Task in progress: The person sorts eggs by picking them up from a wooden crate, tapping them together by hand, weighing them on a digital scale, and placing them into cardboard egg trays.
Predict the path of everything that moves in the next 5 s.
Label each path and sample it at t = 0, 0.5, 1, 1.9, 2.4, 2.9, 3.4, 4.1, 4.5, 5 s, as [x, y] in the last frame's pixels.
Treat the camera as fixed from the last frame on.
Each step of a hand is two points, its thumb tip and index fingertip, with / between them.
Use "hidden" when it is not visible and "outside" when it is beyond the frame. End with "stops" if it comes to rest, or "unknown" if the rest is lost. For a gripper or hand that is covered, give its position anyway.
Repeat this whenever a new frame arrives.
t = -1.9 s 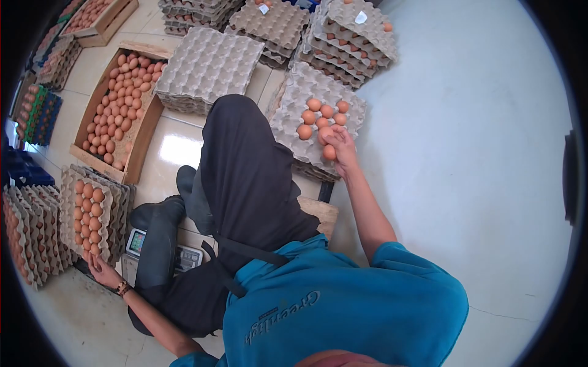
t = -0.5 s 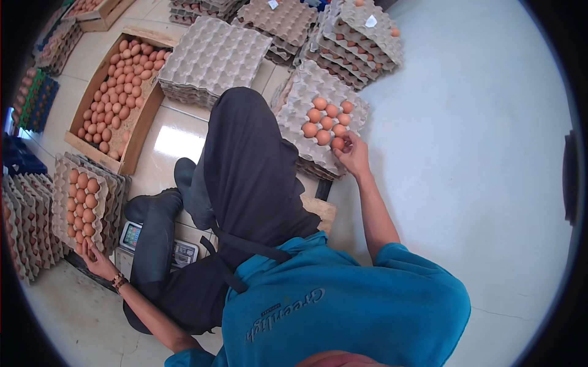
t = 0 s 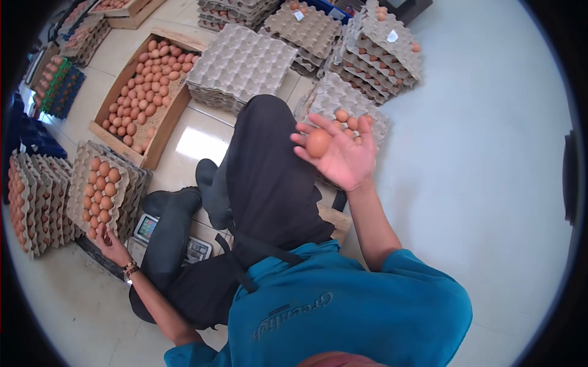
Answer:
brown egg: [318, 143] [303, 149] [360, 153] [339, 127] [334, 130] [326, 138] [322, 135] [325, 134] [325, 133] [331, 128]
right hand: [362, 116]/[310, 115] [309, 151]/[302, 131] [355, 156]/[366, 149] [349, 119]/[347, 120] [343, 117]/[334, 120] [325, 126]/[319, 126] [321, 126]/[315, 125] [323, 120]/[321, 120] [327, 125]/[324, 123] [329, 117]/[326, 117]

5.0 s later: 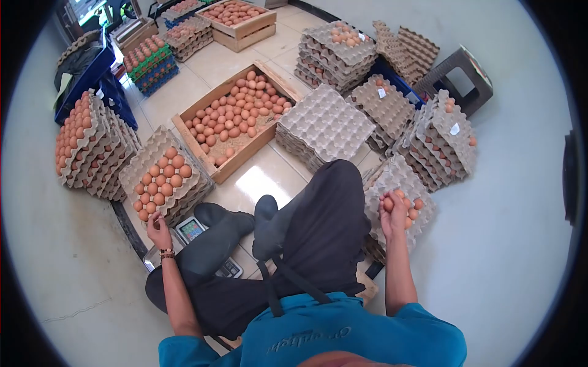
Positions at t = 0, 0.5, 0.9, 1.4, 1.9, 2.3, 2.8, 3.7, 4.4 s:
brown egg: [389, 203] [402, 192] [403, 179] [423, 153] [335, 179] [326, 188] [281, 214] [116, 312] [185, 291]
left hand: [159, 216]/[158, 212] [161, 217]/[161, 213] [162, 220]/[162, 215] [163, 221]/[163, 218] [162, 216]/[162, 212] [165, 216]/[165, 212] [218, 210]/[244, 197] [119, 306]/[107, 302] [185, 289]/[172, 293]
right hand: [390, 194]/[388, 193] [413, 186]/[401, 185] [409, 169]/[395, 175] [423, 145]/[408, 144] [346, 171]/[334, 165] [343, 185]/[327, 171] [280, 224]/[280, 204] [273, 195]/[270, 191] [270, 202]/[269, 202]

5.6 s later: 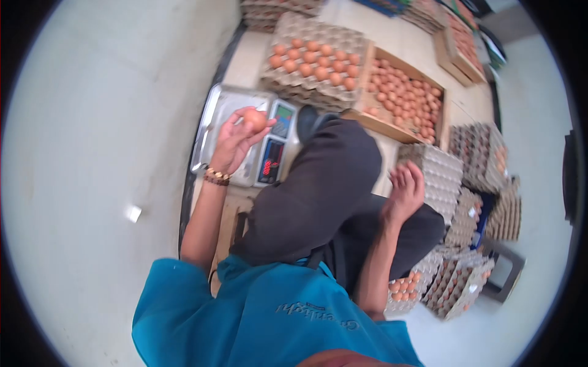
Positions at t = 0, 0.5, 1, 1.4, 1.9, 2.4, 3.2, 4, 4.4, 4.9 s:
brown egg: [254, 120] [398, 73] [441, 66] [432, 48] [420, 26] outside [439, 2] hidden hidden hidden
left hand: [250, 123]/[255, 108] [446, 58]/[447, 68] [404, 42]/[398, 33] [392, 58]/[385, 35] [394, 60]/[384, 33] [395, 57]/[384, 33] [394, 58]/[384, 33] [387, 58]/[382, 38] [432, 32]/[424, 33] [416, 104]/[405, 100]
right hand: [408, 170]/[408, 162] [440, 74]/[453, 53] [443, 67]/[438, 61] [433, 50]/[430, 49] [418, 27]/[419, 30] outside [418, 23]/[421, 21] [437, 106]/[436, 102] [475, 121]/[476, 116] [481, 140]/[480, 137]

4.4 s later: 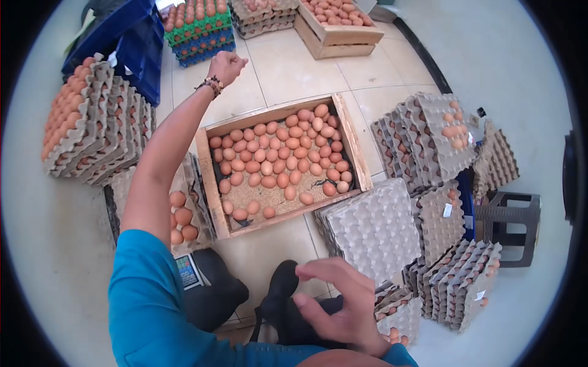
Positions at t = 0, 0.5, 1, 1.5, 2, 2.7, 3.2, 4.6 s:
brown egg: [269, 212] [269, 212] [253, 209] hidden hidden hidden [286, 249] [285, 260]
brown egg: [254, 207] [254, 207] [254, 207] [254, 207] [251, 208] [227, 261] [219, 258] [238, 283]
left hand: [245, 56]/[240, 66] [203, 301]/[202, 286] [165, 270]/[167, 251] [137, 274]/[128, 248] [146, 274]/[132, 248] [227, 294]/[222, 259] [223, 265]/[228, 249] [252, 298]/[274, 262]
right hand: [301, 290]/[304, 272] [375, 235]/[374, 224] [254, 214]/[253, 201] [264, 214]/[268, 207] [247, 209]/[260, 205] [228, 279]/[224, 245] [301, 261]/[280, 245] [299, 280]/[286, 266]

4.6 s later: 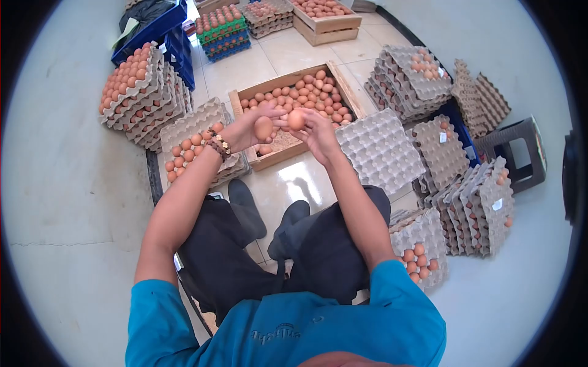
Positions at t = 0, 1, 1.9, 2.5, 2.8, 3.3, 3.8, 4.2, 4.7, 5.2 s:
brown egg: [296, 120] [436, 243] [428, 241] hidden hidden hidden hidden hidden hidden hidden
brown egg: [264, 128] hidden [439, 255] hidden hidden hidden hidden hidden hidden hidden
brown egg: hidden hidden hidden hidden hidden hidden hidden hidden [267, 112] [197, 101]
left hand: [272, 106]/[287, 112] [315, 128]/[319, 131] [288, 153]/[289, 136] [255, 140]/[255, 126] [243, 141]/[250, 129] [243, 144]/[241, 133] [249, 148]/[252, 131] [246, 148]/[246, 134] [260, 119]/[257, 98] [196, 97]/[190, 97]
right hand: [303, 114]/[295, 112] [434, 248]/[435, 244] [434, 252]/[444, 249] [430, 178]/[431, 175] [305, 131]/[303, 123] [278, 128]/[291, 118] [271, 135]/[282, 124] [273, 126]/[279, 128] [266, 98]/[254, 111] [227, 107]/[224, 111]

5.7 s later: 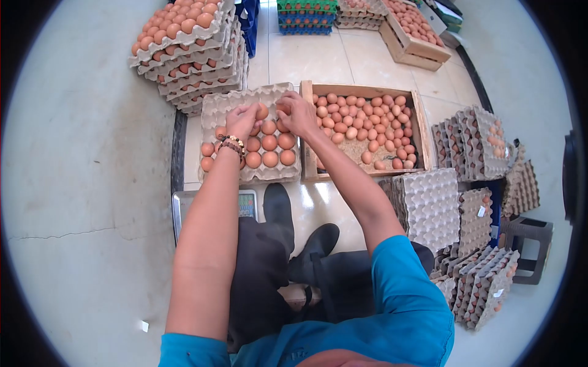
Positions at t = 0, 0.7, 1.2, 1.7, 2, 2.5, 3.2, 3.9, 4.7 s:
brown egg: hidden hidden hidden [326, 133] [325, 133] [337, 129] [456, 294] [441, 298] hidden
brown egg: hidden hidden hidden hidden hidden [344, 144] [446, 309] [446, 307] [249, 109]
left hand: [257, 102]/[256, 107] [243, 100]/[249, 111] [236, 110]/[237, 111] [236, 112]/[237, 110] [238, 114]/[238, 111] [265, 111]/[264, 108] [283, 110]/[283, 105] [281, 118]/[280, 113] [239, 127]/[236, 124]
right hand: [283, 112]/[279, 102] [269, 116]/[271, 102] [340, 107]/[344, 105] [333, 144]/[337, 135] [331, 140]/[329, 133] [337, 126]/[335, 129] [459, 295]/[457, 292] [457, 299]/[454, 297] [250, 117]/[247, 106]

